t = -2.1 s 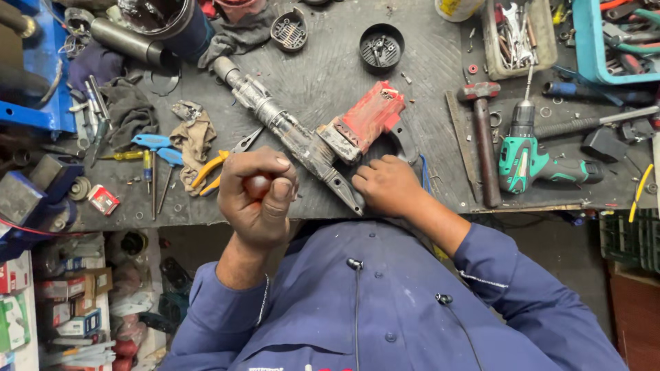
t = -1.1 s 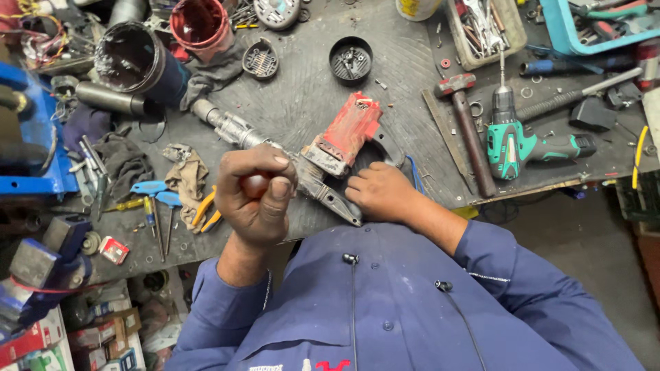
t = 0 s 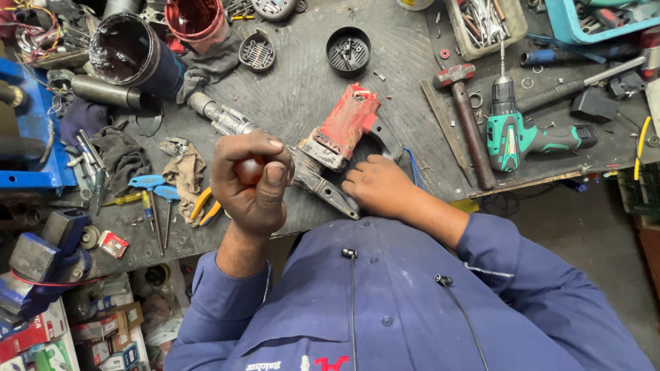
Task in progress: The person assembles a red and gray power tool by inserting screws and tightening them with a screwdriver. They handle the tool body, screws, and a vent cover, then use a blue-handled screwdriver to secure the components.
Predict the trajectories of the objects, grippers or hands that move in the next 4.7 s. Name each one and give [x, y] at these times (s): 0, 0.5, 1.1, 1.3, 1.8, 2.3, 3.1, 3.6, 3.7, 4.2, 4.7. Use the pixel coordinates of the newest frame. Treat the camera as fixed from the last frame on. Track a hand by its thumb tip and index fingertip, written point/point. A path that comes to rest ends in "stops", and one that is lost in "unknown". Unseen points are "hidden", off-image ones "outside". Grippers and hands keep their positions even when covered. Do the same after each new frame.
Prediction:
orange-red handled screwdriver: [249, 170] [248, 159] [368, 107] [370, 104] [373, 106] [379, 108] [424, 132] [421, 134] [421, 128] [432, 147] [441, 145]
left hand: [280, 167]/[270, 148] [253, 167]/[263, 131] [375, 95]/[397, 69] [383, 95]/[402, 69] [387, 103]/[404, 75] [399, 110]/[405, 80] [437, 96]/[472, 117] [440, 96]/[462, 108] [434, 88]/[455, 109] [451, 151]/[475, 131] [455, 177]/[496, 119]
right hand: [356, 195]/[353, 189] [406, 154]/[419, 139] [389, 161]/[407, 145] [391, 161]/[407, 146] [388, 161]/[404, 146] [389, 161]/[404, 147] [389, 161]/[407, 141] [394, 160]/[404, 146] [410, 152]/[415, 138] [429, 152]/[428, 149] [417, 155]/[424, 142]

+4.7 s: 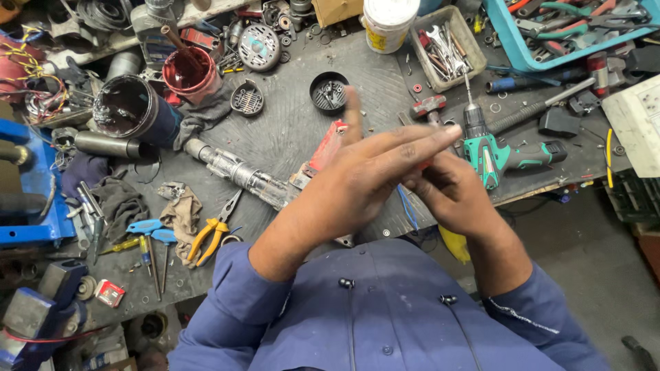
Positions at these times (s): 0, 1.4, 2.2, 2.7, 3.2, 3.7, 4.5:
orange-red handled screwdriver: [417, 169] [416, 168] [414, 175] [408, 175] [428, 167] [425, 161] [421, 152]
left hand: [429, 197]/[455, 142] [423, 186]/[446, 140] [427, 196]/[450, 146] [428, 188]/[441, 138] [443, 180]/[469, 121] [446, 188]/[456, 183] [415, 145]/[419, 140]
right hand: [399, 181]/[404, 168] [399, 182]/[397, 168] [404, 182]/[398, 160] [406, 185]/[405, 165] [399, 181]/[401, 167] [408, 193]/[406, 179] [405, 170]/[405, 165]

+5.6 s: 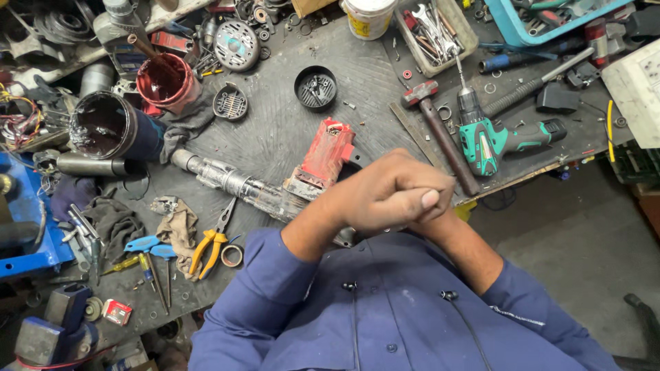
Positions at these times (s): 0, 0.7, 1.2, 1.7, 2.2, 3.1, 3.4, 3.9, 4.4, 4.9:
orange-red handled screwdriver: hidden [439, 77] [423, 93] stops
small silver screw: hidden hidden hidden hidden [302, 122] [320, 227] stops
small silver screw: hidden hidden hidden hidden [362, 98] [369, 209] [358, 213] [366, 233] [372, 224] [404, 199]
left hand: [440, 202]/[418, 211] [312, 83]/[309, 74] [313, 88]/[307, 82] [318, 90]/[310, 82] [299, 132]/[291, 124] [320, 234]/[315, 227] [319, 227]/[313, 225] [318, 236]/[317, 224] [316, 235]/[315, 235] [311, 230]/[300, 229]
right hand: [387, 196]/[386, 188] [444, 140]/[444, 123] [367, 115]/[368, 99] [328, 77]/[326, 71] [366, 105]/[368, 95] [372, 214]/[373, 205] [361, 218]/[362, 211] [368, 239]/[371, 232] [374, 231]/[377, 223] [405, 204]/[408, 196]

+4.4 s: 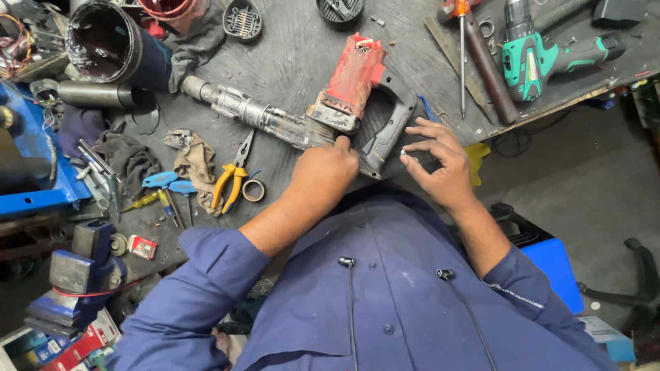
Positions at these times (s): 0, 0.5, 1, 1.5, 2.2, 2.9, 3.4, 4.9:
small silver screw: [403, 151] [438, 125] [427, 115] [407, 98] [391, 81] stops
left hand: [342, 166]/[341, 165] [336, 160]/[325, 160] [345, 164]/[346, 176] [347, 163]/[346, 175] [320, 163]/[327, 173] stops
right hand: [405, 159]/[409, 150] [439, 131]/[443, 122] [429, 122]/[433, 112] [411, 105]/[413, 94] [398, 87]/[397, 75] [396, 89]/[391, 79] [397, 87]/[398, 77] [394, 89]/[399, 79]

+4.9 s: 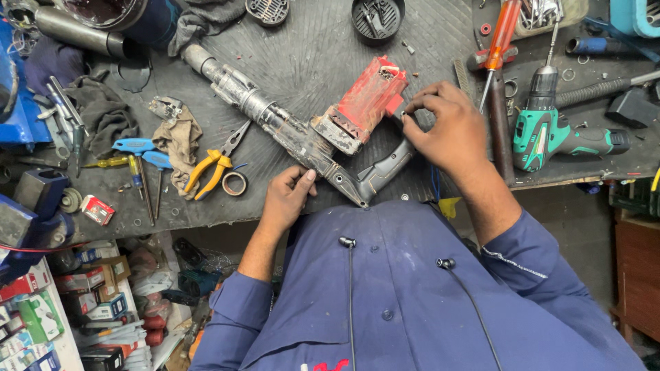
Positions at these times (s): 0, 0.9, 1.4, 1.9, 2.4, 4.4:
red and gray demolition hammer: [328, 138] [328, 138] [328, 138] [329, 136] [304, 158] [352, 131]
left hand: [314, 173]/[313, 185] [324, 179]/[322, 190] [340, 179]/[333, 193] [333, 176]/[341, 179] [283, 224]/[275, 213] unknown
right hand: [406, 121]/[413, 113] [392, 174]/[411, 106] [404, 184]/[407, 116] [390, 147]/[403, 112] [370, 211]/[378, 176] [393, 178]/[381, 189]

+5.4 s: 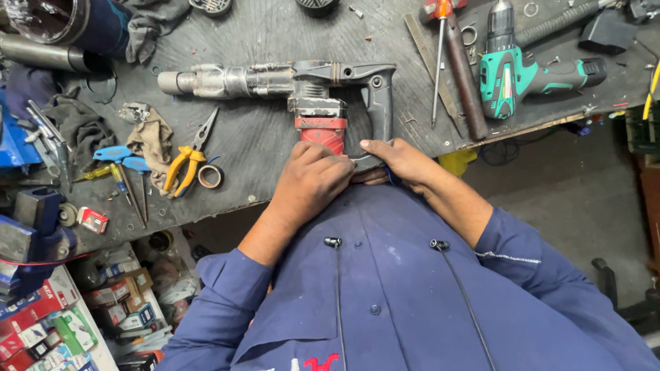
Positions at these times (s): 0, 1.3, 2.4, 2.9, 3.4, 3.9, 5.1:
blue T-handle screwdriver: [137, 165] [137, 165] [145, 135] [251, 142] [333, 165] [354, 185] [333, 166]
beige rag: [152, 144] [152, 144] [170, 119] [249, 141] stops
left hand: [350, 175]/[350, 169] [351, 178]/[350, 170] [177, 164]/[105, 137] [255, 157]/[224, 112] [336, 170]/[322, 144] [348, 200]/[360, 177] [352, 199]/[363, 183]

